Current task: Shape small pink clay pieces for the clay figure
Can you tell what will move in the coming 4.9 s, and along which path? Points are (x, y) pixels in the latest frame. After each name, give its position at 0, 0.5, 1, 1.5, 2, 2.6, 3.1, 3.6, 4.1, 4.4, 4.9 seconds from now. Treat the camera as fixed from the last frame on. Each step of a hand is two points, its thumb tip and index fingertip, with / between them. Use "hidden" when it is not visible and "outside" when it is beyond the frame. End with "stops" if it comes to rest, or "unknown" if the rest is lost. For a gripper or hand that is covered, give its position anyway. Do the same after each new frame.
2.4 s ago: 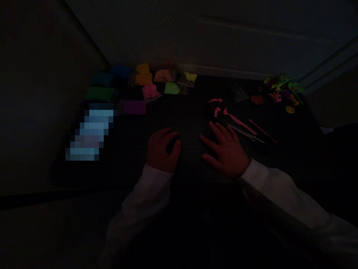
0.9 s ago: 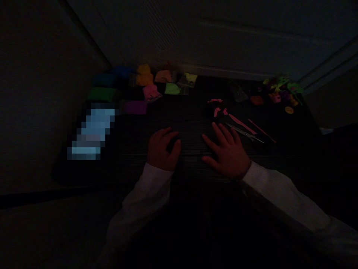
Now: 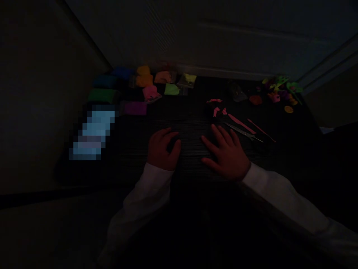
right hand: (202, 161)/(202, 138) (202, 163)/(202, 139) (205, 156)/(206, 134) (202, 161)/(201, 139) (202, 159)/(203, 137) (203, 159)/(204, 137) (214, 157)/(214, 135) (211, 164)/(210, 141) (215, 156)/(217, 133) (207, 156)/(208, 134) (207, 158)/(206, 135)

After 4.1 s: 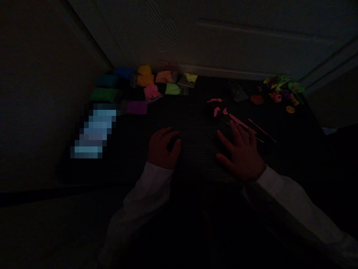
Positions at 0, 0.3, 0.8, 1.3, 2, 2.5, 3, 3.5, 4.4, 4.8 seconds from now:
small black clay piece: (216, 136) hidden hidden hidden hidden (208, 146) (214, 143) (224, 153) (228, 155) (222, 152)
left hand: (179, 141)/(176, 133) (179, 141)/(177, 133) (179, 142)/(176, 133) (179, 142)/(177, 133) (185, 143)/(182, 133) (207, 147)/(205, 145) (210, 139)/(206, 137) (219, 151)/(214, 150) (222, 155)/(214, 149) (215, 151)/(207, 144)
right hand: (215, 156)/(217, 133) (207, 156)/(208, 134) (207, 157)/(206, 134) (212, 147)/(212, 141) (213, 145)/(211, 142) (219, 153)/(213, 148) (218, 160)/(226, 146) (238, 159)/(241, 153) (237, 156)/(250, 150) (230, 158)/(237, 146)

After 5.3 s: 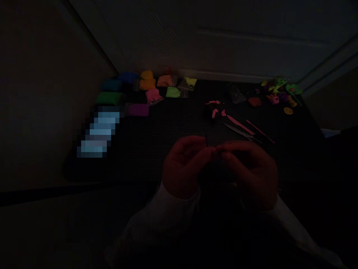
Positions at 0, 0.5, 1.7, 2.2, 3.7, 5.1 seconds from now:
small black clay piece: (216, 151) (219, 154) stops
left hand: (210, 150)/(202, 139) (213, 151)/(204, 143) (215, 160)/(211, 150) (215, 162)/(213, 152) (215, 161)/(211, 147) (212, 162)/(216, 153)
right hand: (224, 156)/(223, 149) (224, 161)/(221, 153) (222, 166)/(218, 165) (226, 162)/(228, 157) (224, 162)/(223, 156) (228, 159)/(229, 153)

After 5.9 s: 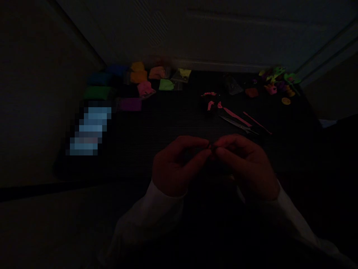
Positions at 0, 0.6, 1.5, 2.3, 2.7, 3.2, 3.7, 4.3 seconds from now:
left hand: (206, 153)/(208, 144) (206, 157)/(214, 151) (206, 151)/(202, 143) (207, 150)/(207, 145) (208, 152)/(205, 146) (205, 151)/(205, 146) (205, 149)/(205, 145) (209, 152)/(204, 142)
right hand: (216, 153)/(217, 147) (216, 152)/(213, 145) (215, 151)/(213, 146) (215, 149)/(212, 146) (214, 148)/(212, 146) (218, 145)/(211, 143) (212, 154)/(211, 142) (211, 152)/(212, 139)

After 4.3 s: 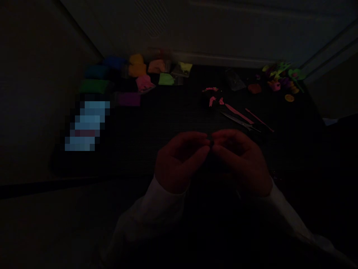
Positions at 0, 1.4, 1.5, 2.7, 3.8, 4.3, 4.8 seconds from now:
small black clay piece: (210, 140) (207, 142) (206, 144) (213, 137) (211, 95) (211, 97) (213, 94)
left hand: (211, 149)/(207, 139) (202, 144)/(195, 133) (201, 144)/(196, 132) (213, 144)/(207, 125) (200, 121)/(200, 119) (200, 121)/(201, 120) (200, 121)/(197, 114)
right hand: (213, 149)/(215, 136) (212, 147)/(211, 145) (212, 147)/(210, 145) (218, 143)/(215, 137) (214, 94)/(212, 100) (214, 95)/(214, 100) (217, 92)/(216, 97)

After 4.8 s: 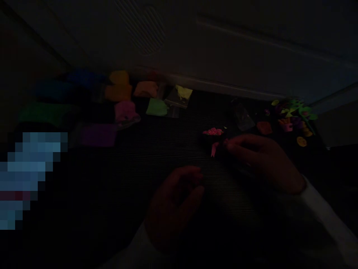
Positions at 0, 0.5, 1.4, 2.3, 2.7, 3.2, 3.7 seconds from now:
small black clay piece: (222, 145) (221, 209) outside (203, 208) hidden hidden hidden
thin pink sculpting tool: (271, 170) (271, 170) (271, 170) (271, 170) (271, 170) (280, 162) (258, 210)
left hand: (202, 187)/(198, 172) (222, 218)/(209, 182) outside/(236, 259) (192, 216)/(194, 209) (196, 214)/(197, 203) (193, 224)/(196, 217) (195, 230)/(201, 217)
right hand: (227, 147)/(224, 149) (225, 215)/(221, 211) outside (217, 219)/(212, 208) (232, 205)/(228, 192) (273, 163)/(278, 163) (272, 216)/(244, 206)

